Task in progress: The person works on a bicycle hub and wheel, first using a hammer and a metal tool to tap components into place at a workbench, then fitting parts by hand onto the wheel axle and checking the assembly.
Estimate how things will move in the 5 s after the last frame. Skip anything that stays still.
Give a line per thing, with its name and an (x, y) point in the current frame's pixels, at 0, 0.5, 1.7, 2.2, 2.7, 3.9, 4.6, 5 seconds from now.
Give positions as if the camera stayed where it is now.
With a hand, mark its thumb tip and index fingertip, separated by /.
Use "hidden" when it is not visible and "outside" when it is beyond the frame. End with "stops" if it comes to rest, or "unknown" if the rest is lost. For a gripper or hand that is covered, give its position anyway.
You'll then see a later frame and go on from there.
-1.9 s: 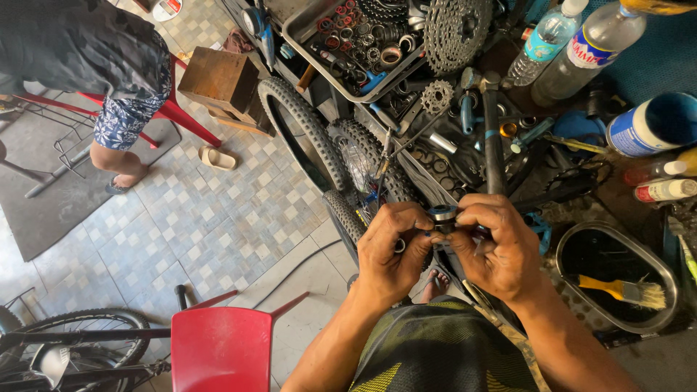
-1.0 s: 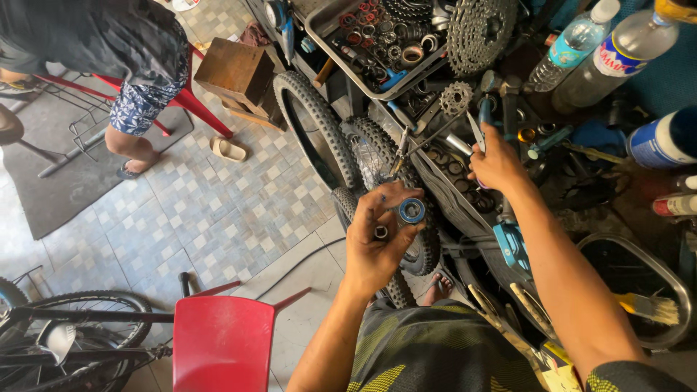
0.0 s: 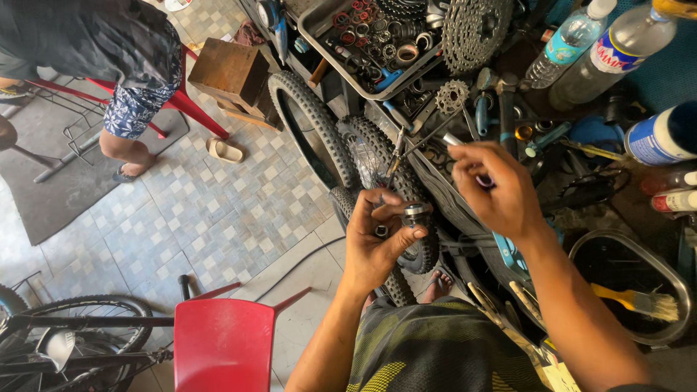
blue-sealed hub bearing: (416, 213) (431, 214) (451, 219) (451, 226) (449, 227) (447, 225) (444, 228) (457, 232)
small steel socket: (381, 231) (384, 240) (401, 246) (393, 239) (398, 243) hidden hidden hidden
left hand: (420, 229)/(398, 201) (428, 239)/(414, 220) (441, 236)/(433, 220) (439, 255)/(422, 205) (443, 252)/(448, 212) (428, 232)/(439, 223) (431, 231)/(436, 230) (450, 237)/(446, 232)
right hand: (460, 174)/(457, 151) (435, 233)/(451, 210) (452, 240)/(465, 220) (462, 242)/(480, 227) (452, 244)/(479, 231) (466, 236)/(460, 220) (461, 238)/(452, 227) (465, 251)/(459, 225)

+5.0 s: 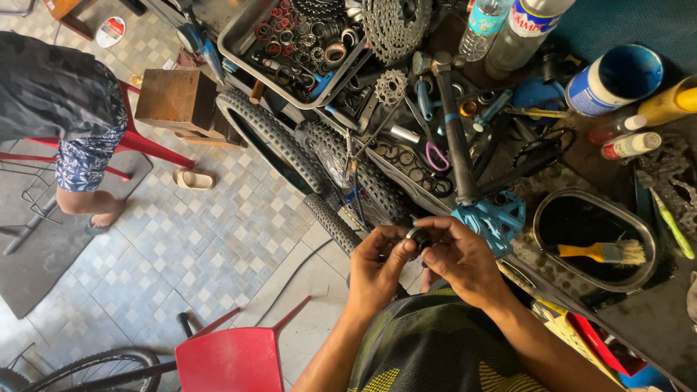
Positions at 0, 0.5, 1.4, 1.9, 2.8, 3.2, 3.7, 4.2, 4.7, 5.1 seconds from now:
blue-sealed hub bearing: (417, 236) (422, 232) (547, 246) (564, 250) (524, 195) (442, 193) (430, 167) (335, 186) (366, 182) (377, 152)
dark metal tube: hidden hidden hidden hidden (439, 184) (423, 197) (424, 180) (340, 198) (364, 194) (376, 164)
left hand: (412, 243)/(409, 237) (414, 249)/(413, 229) (413, 138)/(432, 114) (386, 81)/(393, 59) (434, 206)/(446, 177) (423, 217)/(428, 182) (453, 189)/(444, 168) (366, 187)/(354, 208) (387, 184)/(377, 196) (398, 157)/(395, 162)
right hand: (427, 255)/(418, 229) (424, 251)/(418, 226) (539, 257)/(555, 235) (550, 260)/(570, 244) (521, 214)/(529, 183) (440, 213)/(441, 182) (444, 198)/(440, 146) (447, 130)/(444, 119) (409, 156)/(404, 151) (416, 134)/(417, 128)

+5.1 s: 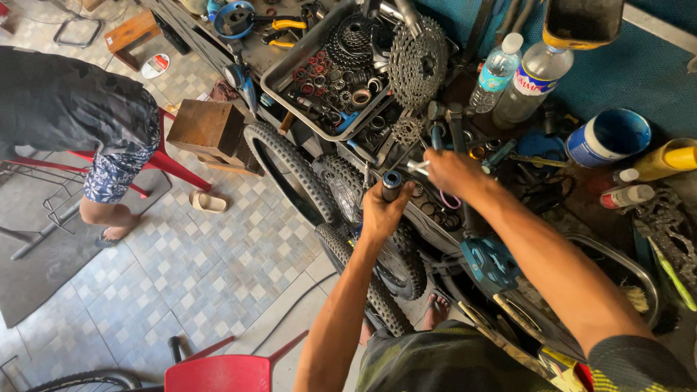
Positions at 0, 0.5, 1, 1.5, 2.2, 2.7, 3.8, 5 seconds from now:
blue-sealed hub bearing: (392, 179) (418, 166) (420, 168) (417, 167) (433, 168) hidden (440, 148) hidden
dark metal tube: (390, 189) (413, 176) (414, 177) (413, 176) (427, 173) (434, 164) (433, 153) hidden
silver metal driver tool: (418, 167) (439, 152) (424, 162) (420, 162) (438, 163) (440, 160) (445, 145) hidden
hammer with black and blue handle: (457, 133) (457, 133) (457, 133) (477, 159) (505, 164) (516, 161) (523, 154) (512, 148)
left hand: (412, 185)/(408, 190) (432, 172)/(426, 172) (435, 175)/(430, 177) (434, 171)/(429, 177) (441, 176)/(439, 170) (446, 169)/(440, 165) (446, 158)/(438, 154) (410, 162)/(408, 155)
right hand: (429, 167)/(429, 162) (439, 157)/(441, 143) (450, 136)/(460, 118) (461, 158)/(474, 154) (499, 196)/(500, 155) (508, 200)/(509, 153) (516, 175)/(523, 138) (435, 145)/(433, 146)

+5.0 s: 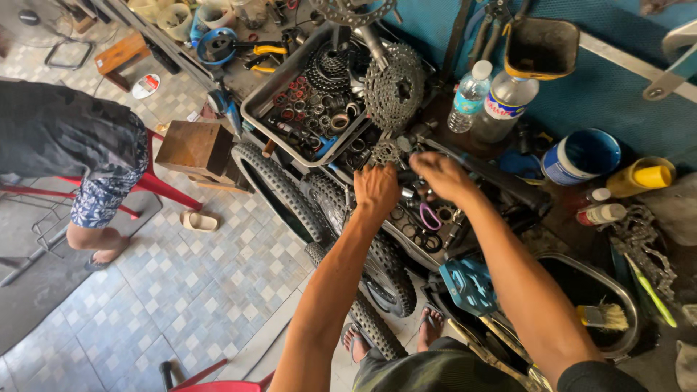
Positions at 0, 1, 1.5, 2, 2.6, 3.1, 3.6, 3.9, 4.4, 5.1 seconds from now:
silver metal driver tool: hidden (443, 184) (439, 189) (433, 218) (416, 234) (416, 237) (420, 235) (424, 225) (465, 166) (449, 185)
left hand: (392, 182)/(389, 175) (433, 188)/(439, 173) (428, 193)/(428, 181) (422, 213)/(427, 223) (408, 203)/(399, 223) (408, 208)/(401, 227) (412, 209)/(406, 224) (409, 202)/(413, 228) (403, 224)/(411, 225) (403, 210)/(397, 206)
right hand: (414, 165)/(412, 166) (449, 190)/(447, 174) (433, 203)/(429, 186) (439, 227)/(431, 215) (423, 236)/(416, 231) (417, 252)/(418, 229) (412, 247)/(418, 223) (420, 236)/(421, 210) (458, 176)/(471, 163) (401, 225)/(398, 199)

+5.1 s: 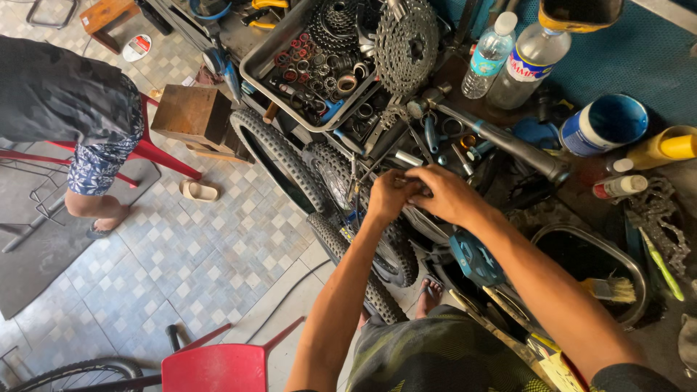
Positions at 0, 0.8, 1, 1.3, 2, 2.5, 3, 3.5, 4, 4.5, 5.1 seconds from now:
blue-sealed hub bearing: hidden hidden hidden hidden hidden (492, 174) (521, 196) hidden hidden hidden hidden
Maxxis bicycle wheel: (357, 272) (357, 272) (357, 272) (357, 272) (357, 272) (357, 272) (357, 272) (372, 285) (370, 306) (337, 333) (233, 345)
left hand: (415, 185)/(408, 179) (396, 199)/(398, 189) (390, 208)/(392, 199) (383, 212)/(385, 202) (386, 193)/(386, 183) (395, 164)/(403, 150) (368, 168)/(365, 160) (387, 280)/(343, 276) (379, 300)/(335, 299) (314, 326)/(284, 324) outside
right hand: (413, 201)/(410, 173) (449, 185)/(449, 166) (446, 185)/(448, 169) (434, 182)/(436, 169) (425, 147)/(428, 142) (492, 177)/(490, 160) (527, 204)/(523, 183) (518, 231)/(512, 220) (482, 196)/(484, 189) (447, 185)/(455, 172) (319, 304)/(326, 297)

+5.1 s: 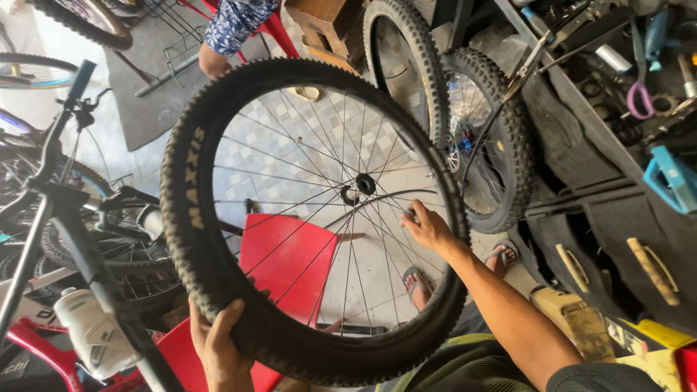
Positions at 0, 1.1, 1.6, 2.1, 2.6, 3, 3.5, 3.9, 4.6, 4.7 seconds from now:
blue-sealed hub bearing: hidden (486, 375) (489, 382) (491, 388) outside outside outside (483, 375) (474, 342) (474, 347)
Maxxis bicycle wheel: (343, 201) (451, 307) (460, 312) (446, 314) stops
left hand: (239, 304)/(215, 272) (317, 267)/(312, 264) (366, 225)/(351, 210) (584, 60)/(605, 52) (583, 114)/(600, 71) (459, 326)/(471, 318) (445, 325)/(458, 319) (442, 324)/(465, 302) (454, 322)/(457, 299) (454, 323)/(458, 298)
right hand: (405, 216)/(412, 213) (482, 374)/(491, 375) (466, 371)/(469, 377) (482, 373)/(488, 381) outside outside outside (478, 376)/(488, 373) (475, 344)/(482, 342) (475, 347)/(481, 346)

